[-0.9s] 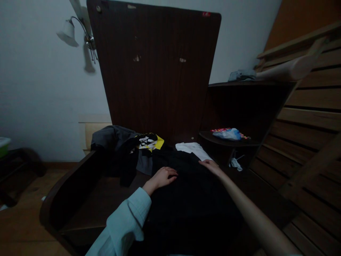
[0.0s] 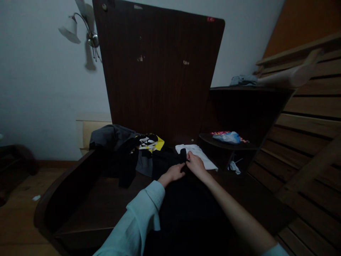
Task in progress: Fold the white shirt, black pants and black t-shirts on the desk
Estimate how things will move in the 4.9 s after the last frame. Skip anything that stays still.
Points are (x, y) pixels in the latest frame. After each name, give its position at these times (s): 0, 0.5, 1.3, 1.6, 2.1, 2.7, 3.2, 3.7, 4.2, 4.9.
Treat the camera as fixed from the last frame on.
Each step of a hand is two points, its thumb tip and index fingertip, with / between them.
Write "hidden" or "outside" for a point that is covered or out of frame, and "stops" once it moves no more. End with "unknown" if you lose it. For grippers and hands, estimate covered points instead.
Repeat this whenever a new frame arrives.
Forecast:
black Nike t-shirt: (185, 203) (181, 205) (178, 207) (175, 208) (174, 211) (173, 206) stops
left hand: (184, 174)/(186, 165) (176, 162)/(176, 158) (178, 160)/(178, 157) (177, 158)/(175, 148) (169, 182)/(167, 172) (167, 168)/(165, 167) (169, 166)/(169, 168) (154, 161)/(154, 163) (159, 166)/(157, 162) (154, 167)/(154, 167)
right hand: (189, 163)/(186, 160) (179, 183)/(177, 174) (205, 227)/(191, 207) (186, 216)/(178, 192) (177, 190)/(175, 180) (172, 164)/(170, 167) (170, 163)/(169, 168) (171, 163)/(170, 166) (171, 162)/(171, 164) (164, 173)/(171, 171)

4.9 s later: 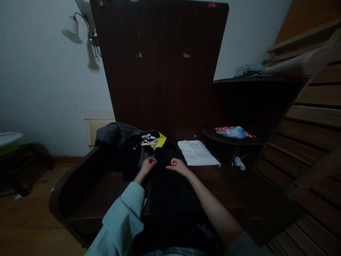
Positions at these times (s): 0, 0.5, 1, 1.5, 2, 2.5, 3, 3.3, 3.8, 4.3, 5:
left hand: (156, 162)/(156, 162) (159, 163)/(160, 159) (159, 163)/(160, 164) (164, 167)/(165, 166) (169, 173)/(173, 168) (168, 170)/(172, 166) (168, 170)/(170, 164) (168, 171)/(170, 164) (168, 171)/(170, 164) (167, 173)/(173, 171) (184, 190)/(179, 190)
right hand: (165, 168)/(172, 166) (169, 166)/(172, 164) (169, 165)/(173, 163) (173, 161)/(172, 160) (172, 160)/(168, 155) (172, 162)/(170, 157) (172, 161)/(169, 156) (171, 161)/(169, 159) (167, 163)/(166, 158) (171, 162)/(167, 158) (170, 164)/(167, 160)

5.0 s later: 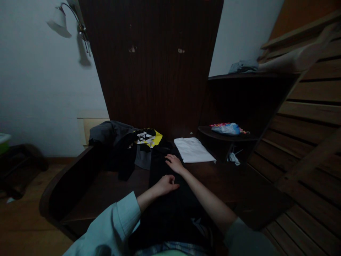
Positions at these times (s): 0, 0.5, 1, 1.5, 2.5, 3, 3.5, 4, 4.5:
black Nike t-shirt: (173, 200) (174, 193) (173, 195) (175, 203) (171, 196) (171, 193) (165, 166) (163, 169) (163, 170)
left hand: (180, 186)/(175, 186) (188, 209)/(190, 201) (187, 224)/(175, 232) (179, 204)/(180, 203) (152, 170)/(150, 168) (162, 164)/(159, 166) (158, 140)/(156, 130) (151, 215)/(155, 186) (150, 194)/(159, 184)
right hand: (166, 161)/(164, 157) (166, 161)/(164, 158) (165, 162)/(164, 157) (165, 162)/(164, 157) (181, 163)/(182, 164) (171, 162)/(174, 162) (167, 133)/(170, 128) (171, 181)/(168, 172) (166, 174)/(164, 172)

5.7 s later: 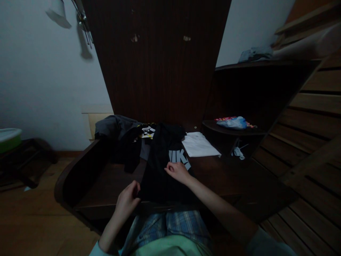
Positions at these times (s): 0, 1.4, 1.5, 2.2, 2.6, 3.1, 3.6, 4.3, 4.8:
left hand: (134, 199)/(138, 193) (139, 197)/(139, 195) (139, 198)/(139, 196) (160, 203)/(168, 189) (166, 193)/(169, 192) (171, 200)/(174, 194) (170, 201)/(174, 195) (169, 201)/(172, 200) (168, 203)/(171, 201)
right hand: (166, 169)/(168, 171) (167, 167)/(170, 169) (168, 167)/(170, 169) (170, 163)/(170, 163) (168, 162)/(170, 162) (170, 160)/(170, 164) (167, 156)/(169, 160) (177, 206)/(169, 193) (176, 202)/(169, 190)

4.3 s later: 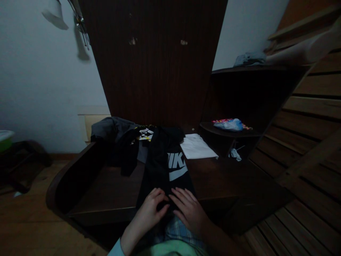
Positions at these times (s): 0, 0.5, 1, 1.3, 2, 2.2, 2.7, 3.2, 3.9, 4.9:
left hand: (167, 204)/(170, 204) (165, 206)/(169, 204) (164, 202)/(167, 201) (164, 199)/(167, 198) (162, 206)/(167, 204) (160, 205)/(168, 202) (158, 201)/(165, 193) (164, 213)/(170, 195) (163, 208)/(173, 200) (160, 216)/(170, 207)
right hand: (175, 209)/(167, 196) (174, 206)/(167, 193) (178, 202)/(170, 194) (172, 206)/(169, 192) (173, 208)/(167, 192) (174, 207)/(167, 192) (176, 205)/(167, 192) (176, 205)/(167, 194) (174, 166)/(168, 165) (165, 152)/(166, 154)

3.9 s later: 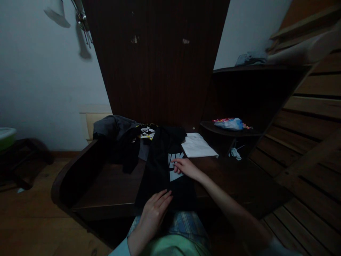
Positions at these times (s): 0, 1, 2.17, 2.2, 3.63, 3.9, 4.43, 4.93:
black Nike t-shirt: (166, 168) (165, 172) (166, 172) (166, 172) (169, 175) (172, 181) (170, 156) (169, 158)
left hand: (164, 204)/(174, 197) (161, 211)/(171, 203) (160, 214)/(170, 204) (160, 213)/(170, 204) (136, 209)/(148, 202) (149, 214)/(156, 209) (158, 146)/(156, 149) (152, 169)/(146, 156)
right hand: (174, 165)/(168, 164) (166, 151)/(166, 152) (169, 148)/(167, 147) (168, 149)/(166, 148) (198, 210)/(187, 206) (202, 205)/(196, 210) (186, 149)/(186, 155) (192, 169)/(190, 170)

